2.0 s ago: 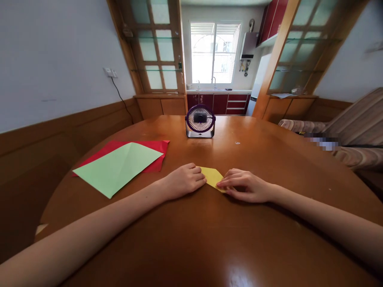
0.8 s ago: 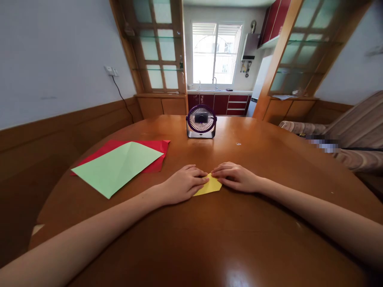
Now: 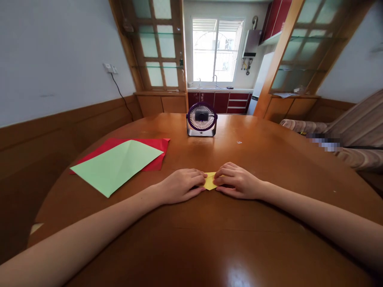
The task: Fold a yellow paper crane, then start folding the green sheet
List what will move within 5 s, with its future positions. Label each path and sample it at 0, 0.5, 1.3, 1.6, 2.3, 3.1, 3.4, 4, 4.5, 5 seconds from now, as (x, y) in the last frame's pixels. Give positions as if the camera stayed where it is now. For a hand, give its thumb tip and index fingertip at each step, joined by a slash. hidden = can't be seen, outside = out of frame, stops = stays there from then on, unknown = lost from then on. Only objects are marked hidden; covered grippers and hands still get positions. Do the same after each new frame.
left hand: (204, 189)/(204, 189) (204, 180)/(203, 181) (203, 181)/(208, 183) (202, 184)/(208, 185) (201, 182)/(208, 184) (206, 182)/(207, 182) (203, 186)/(204, 183) (199, 186)/(204, 182) stops
right hand: (220, 188)/(215, 187) (215, 181)/(218, 184) (211, 177)/(220, 183) stops

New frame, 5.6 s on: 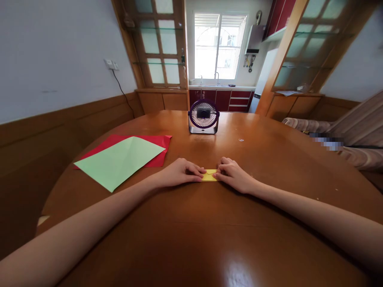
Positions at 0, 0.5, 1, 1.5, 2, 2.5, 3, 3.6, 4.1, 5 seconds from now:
left hand: (201, 181)/(206, 178) (202, 182)/(204, 179) (198, 180)/(210, 185) (199, 186)/(207, 183) (204, 187)/(213, 182) (203, 187)/(214, 183) (202, 186)/(216, 182) (201, 187)/(214, 183) (209, 191)/(218, 180) (203, 186)/(209, 184)
right hand: (214, 173)/(221, 179) (214, 174)/(221, 179) (214, 174)/(221, 179) (214, 174)/(221, 179) (214, 173)/(221, 179) (218, 174)/(224, 179) (225, 182)/(216, 180) (232, 187)/(220, 185) (235, 184)/(227, 186) (231, 185)/(224, 187)

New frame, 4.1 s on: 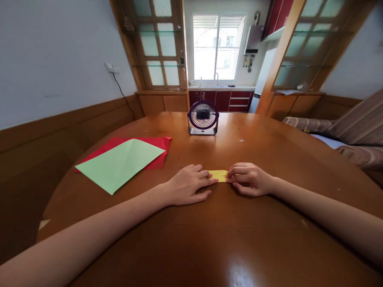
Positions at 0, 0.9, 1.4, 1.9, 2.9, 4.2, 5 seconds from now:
yellow folded paper: (216, 176) (214, 176) (211, 177) (209, 176) stops
left hand: (210, 192)/(218, 182) (203, 187)/(210, 185) (193, 187)/(199, 187) (197, 181)/(196, 182) (201, 180)/(196, 181) (189, 184)/(199, 184) (193, 187)/(198, 186)
right hand: (235, 185)/(227, 187) (231, 186)/(224, 188) (232, 186)/(225, 188) (225, 182)/(222, 185) (210, 175)/(216, 178) stops

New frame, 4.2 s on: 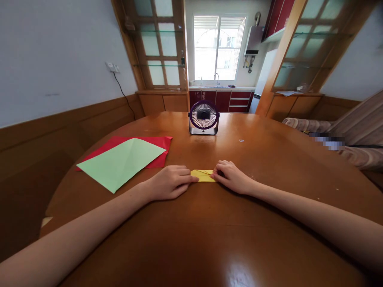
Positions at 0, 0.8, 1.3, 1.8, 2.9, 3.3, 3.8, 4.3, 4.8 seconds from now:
yellow folded paper: (206, 175) (207, 176) (207, 175) (207, 175) (207, 176) (209, 176) (213, 176) stops
left hand: (190, 183)/(200, 183) (194, 186)/(199, 185) (192, 184)/(199, 183) (192, 189)/(201, 184) (201, 188)/(200, 186) (202, 184)/(210, 176) (204, 190)/(213, 180) (212, 183)/(211, 180) (211, 174)/(211, 178)
right hand: (211, 174)/(215, 177) (212, 174)/(216, 177) (212, 174)/(216, 177) (212, 174)/(216, 178) (212, 174)/(216, 177) (212, 174)/(217, 178) (219, 176)/(223, 178) (227, 172)/(230, 172) (220, 177)/(219, 179)

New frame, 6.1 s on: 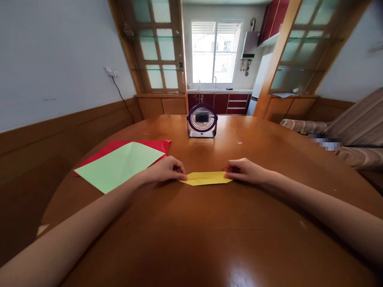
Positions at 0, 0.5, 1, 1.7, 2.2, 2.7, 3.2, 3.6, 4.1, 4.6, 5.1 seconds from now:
yellow folded paper: (207, 178) (207, 178) (210, 178) (212, 178) (211, 178) (211, 180) (211, 180) (210, 180) (209, 176) (208, 173) (207, 170)
left hand: (188, 179)/(184, 179) (183, 181)/(178, 180) (203, 177)/(203, 173) (203, 180)/(207, 180) (209, 180)/(207, 180) (208, 180)/(206, 179) (208, 179)/(206, 181) (208, 178)/(206, 183) (205, 177)/(201, 179) (204, 174)/(199, 178) (198, 164)/(197, 170)
right hand: (226, 176)/(228, 176) (234, 179)/(239, 178) (232, 178)/(236, 177) (219, 182)/(216, 176) (217, 181)/(215, 175) (219, 177)/(218, 174) (217, 176)/(214, 178) (215, 178)/(212, 178) (219, 174)/(215, 176) stops

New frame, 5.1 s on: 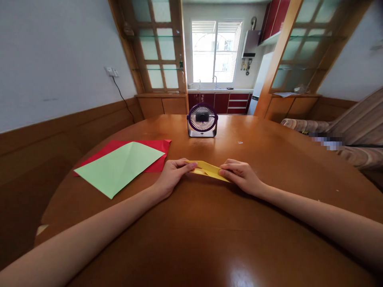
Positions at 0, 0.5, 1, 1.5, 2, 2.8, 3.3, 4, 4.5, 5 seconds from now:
yellow folded paper: (208, 170) (208, 169) (208, 169) (208, 169) (209, 182) (207, 176) (208, 175) (209, 180) (209, 184) (210, 180)
left hand: (198, 164)/(197, 170) (196, 163)/(197, 165) (193, 162)/(191, 167) (183, 153)/(181, 155) (205, 181)/(204, 182) (193, 174)/(197, 164) (200, 173)/(200, 178) (206, 177)/(208, 180) (207, 179)/(207, 184) (205, 180)/(205, 184)
right hand: (221, 172)/(217, 175) (222, 171)/(219, 175) (222, 172)/(219, 175) (222, 172)/(219, 175) (219, 180)/(214, 182) (219, 176)/(215, 178) stops

